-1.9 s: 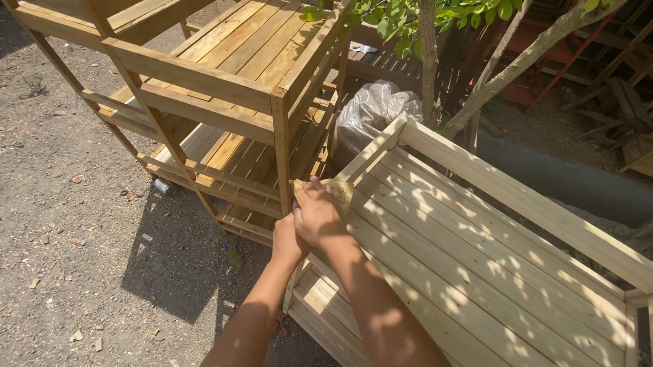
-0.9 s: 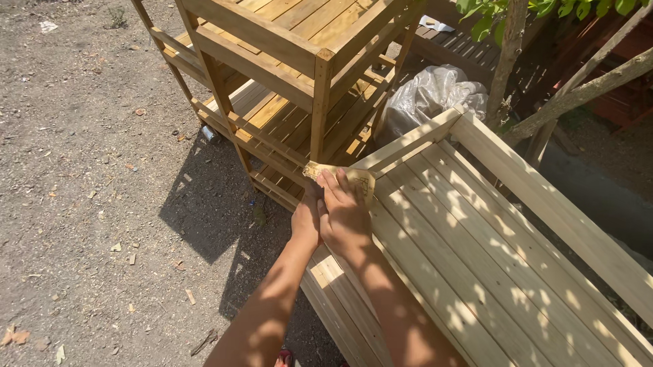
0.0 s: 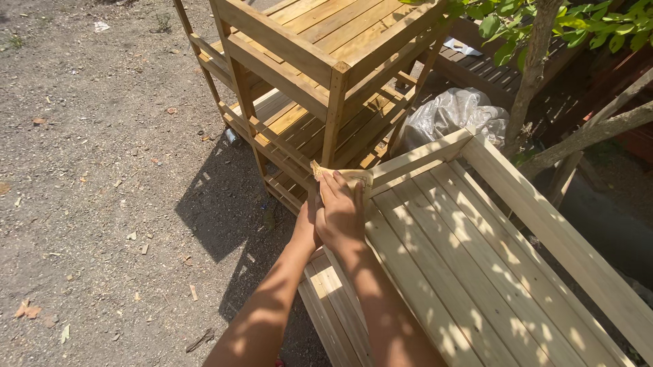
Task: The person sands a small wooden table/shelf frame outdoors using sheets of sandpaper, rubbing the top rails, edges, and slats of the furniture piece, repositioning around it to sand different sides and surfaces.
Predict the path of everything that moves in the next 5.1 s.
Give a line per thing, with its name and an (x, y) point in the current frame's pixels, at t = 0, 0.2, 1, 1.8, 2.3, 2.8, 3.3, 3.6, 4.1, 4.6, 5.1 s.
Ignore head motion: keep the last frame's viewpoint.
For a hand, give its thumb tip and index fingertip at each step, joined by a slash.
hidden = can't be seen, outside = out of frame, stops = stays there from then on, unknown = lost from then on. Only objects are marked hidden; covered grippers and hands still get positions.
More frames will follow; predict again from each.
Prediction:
sheet of sandpaper with tan backing: (344, 180) (344, 186) (347, 179) (329, 225) (268, 298) (268, 312) (267, 330) outside (299, 291) (302, 263) (334, 222)
left hand: (337, 206)/(330, 193) (336, 205)/(326, 191) (338, 205)/(330, 196) (320, 227)/(321, 232) (263, 305)/(265, 306) (252, 364)/(249, 356) outside/(209, 345) (189, 362)/(198, 322) (240, 337)/(234, 304) (209, 329)/(212, 304) (257, 319)/(253, 294)
right hand: (327, 211)/(322, 178) (327, 212)/(321, 181) (327, 208)/(326, 181) (312, 248)/(317, 219) (246, 335)/(242, 300) (240, 353)/(235, 323) (245, 358)/(243, 323) outside (296, 311)/(298, 278) (285, 289)/(288, 287) (327, 237)/(330, 214)

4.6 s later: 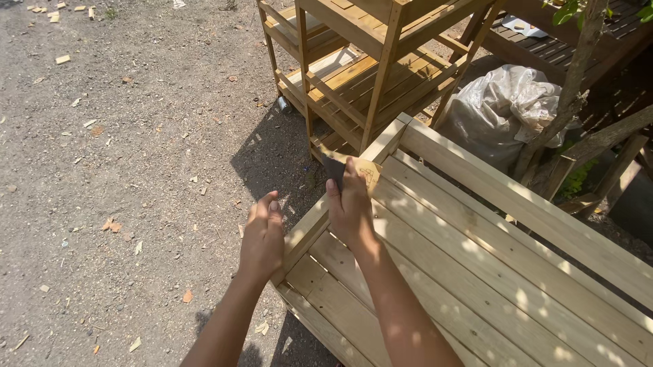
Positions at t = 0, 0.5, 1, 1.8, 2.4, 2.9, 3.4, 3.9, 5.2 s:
sheet of sandpaper with tan backing: (350, 170) (380, 144) (380, 146) (366, 165) (387, 136) (376, 150) (379, 144) (387, 143) (385, 160)
left hand: (273, 204)/(274, 195) (309, 207)/(306, 196) (306, 202)/(303, 199) (303, 204)/(300, 205) (302, 203)/(304, 219) (300, 204)/(302, 216) (297, 208)/(288, 183) (296, 206)/(289, 183) (318, 217)/(314, 221)
right hand: (334, 188)/(335, 192) (373, 154)/(377, 138) (366, 159)/(369, 147) (357, 181)/(356, 169) (374, 144)/(376, 144) (364, 164)/(362, 159) (365, 153)/(365, 152) (374, 157)/(374, 152) (378, 166)/(371, 167)

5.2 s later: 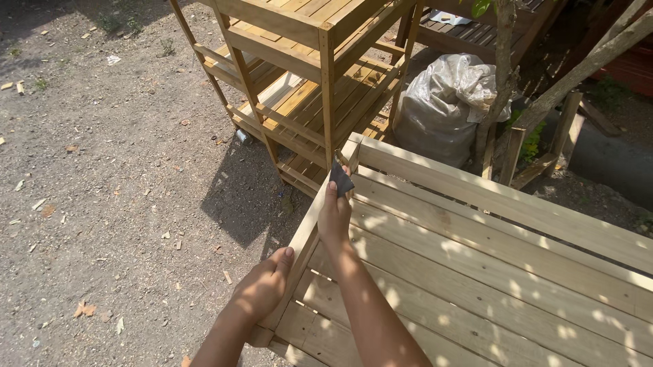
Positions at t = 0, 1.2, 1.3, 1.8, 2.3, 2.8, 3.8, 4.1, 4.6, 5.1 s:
sheet of sandpaper with tan backing: (344, 173) (357, 148) (383, 150) (368, 149) (331, 205) (325, 257) (306, 330) (298, 338) (299, 334) (344, 331)
left hand: (289, 250)/(289, 253) (339, 211)/(331, 189) (339, 213)/(330, 187) (312, 198)/(319, 194) (273, 240)/(294, 232) (289, 256)/(315, 239) (296, 268)/(309, 253) (299, 298)/(304, 268) (293, 304)/(304, 269) (295, 313)/(304, 269)
right hand: (337, 182)/(333, 183) (337, 152)/(342, 140) (364, 154)/(370, 140) (341, 155)/(347, 151) (319, 220)/(327, 195) (313, 268)/(331, 241) (271, 349)/(278, 333) (286, 356)/(293, 330) (285, 355)/(286, 335) (312, 362)/(323, 329)

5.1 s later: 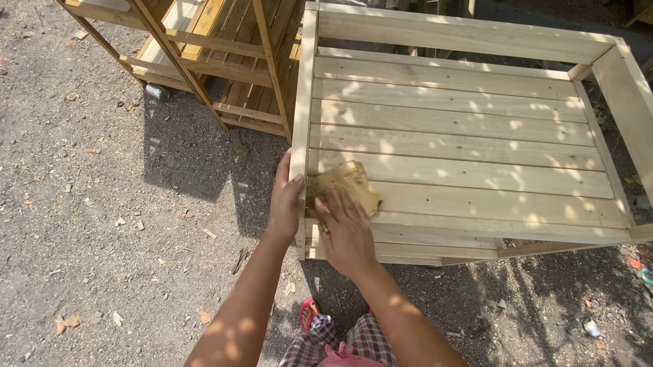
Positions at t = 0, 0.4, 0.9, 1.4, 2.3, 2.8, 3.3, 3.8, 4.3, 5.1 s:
sheet of sandpaper with tan backing: (344, 191) (452, 191) (335, 166) (333, 161) (299, 152) (296, 148) (298, 148) (298, 148) (308, 154) (302, 139)
left hand: (302, 178)/(291, 149) (302, 179)/(293, 148) (303, 179)/(293, 148) (296, 177)/(289, 147) (246, 175)/(253, 165) (242, 175)/(247, 170) (255, 168)/(254, 171) (259, 168)/(249, 165) (261, 168)/(251, 166) (261, 167)/(259, 171)
right hand: (325, 224)/(325, 198) (407, 190)/(419, 167) (318, 212)/(311, 204) (314, 202)/(306, 185) (285, 186)/(278, 182) (282, 189)/(272, 185) (280, 192)/(271, 187) (281, 190)/(276, 189) (300, 196)/(280, 189) (278, 175)/(272, 166)

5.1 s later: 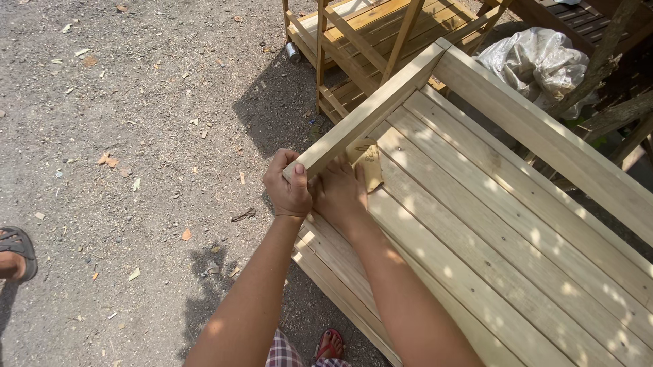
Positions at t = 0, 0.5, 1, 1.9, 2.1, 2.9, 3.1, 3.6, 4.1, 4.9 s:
sheet of sandpaper with tan backing: (359, 168) (360, 169) (357, 170) (356, 181) (356, 199) (356, 164) (360, 208) (371, 197) (379, 194) (378, 181)
right hand: (316, 182)/(319, 172) (312, 186)/(314, 177) (311, 187)/(312, 180) (319, 203)/(318, 178) (321, 222)/(318, 192) (312, 185)/(315, 172) (326, 235)/(321, 199) (339, 223)/(334, 193) (344, 208)/(344, 180) (345, 188)/(345, 164)

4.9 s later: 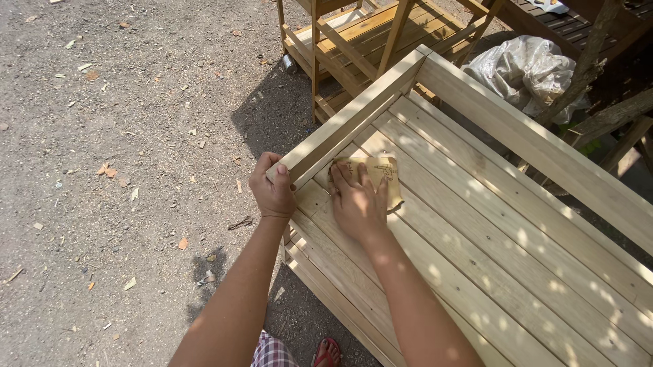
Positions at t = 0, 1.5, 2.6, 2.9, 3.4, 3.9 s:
sheet of sandpaper with tan backing: (367, 183) (373, 233) (337, 211) (353, 235) (351, 231) (344, 222)
left hand: (282, 162)/(287, 167) (285, 163)/(288, 166) (293, 159)/(291, 160) (297, 157)/(294, 157) (298, 156)/(294, 155) (298, 152)/(295, 152)
right hand: (335, 191)/(335, 168) (337, 245)/(339, 214) (301, 228)/(299, 203) (325, 266)/(312, 232) (325, 257)/(312, 227) (315, 249)/(304, 220)

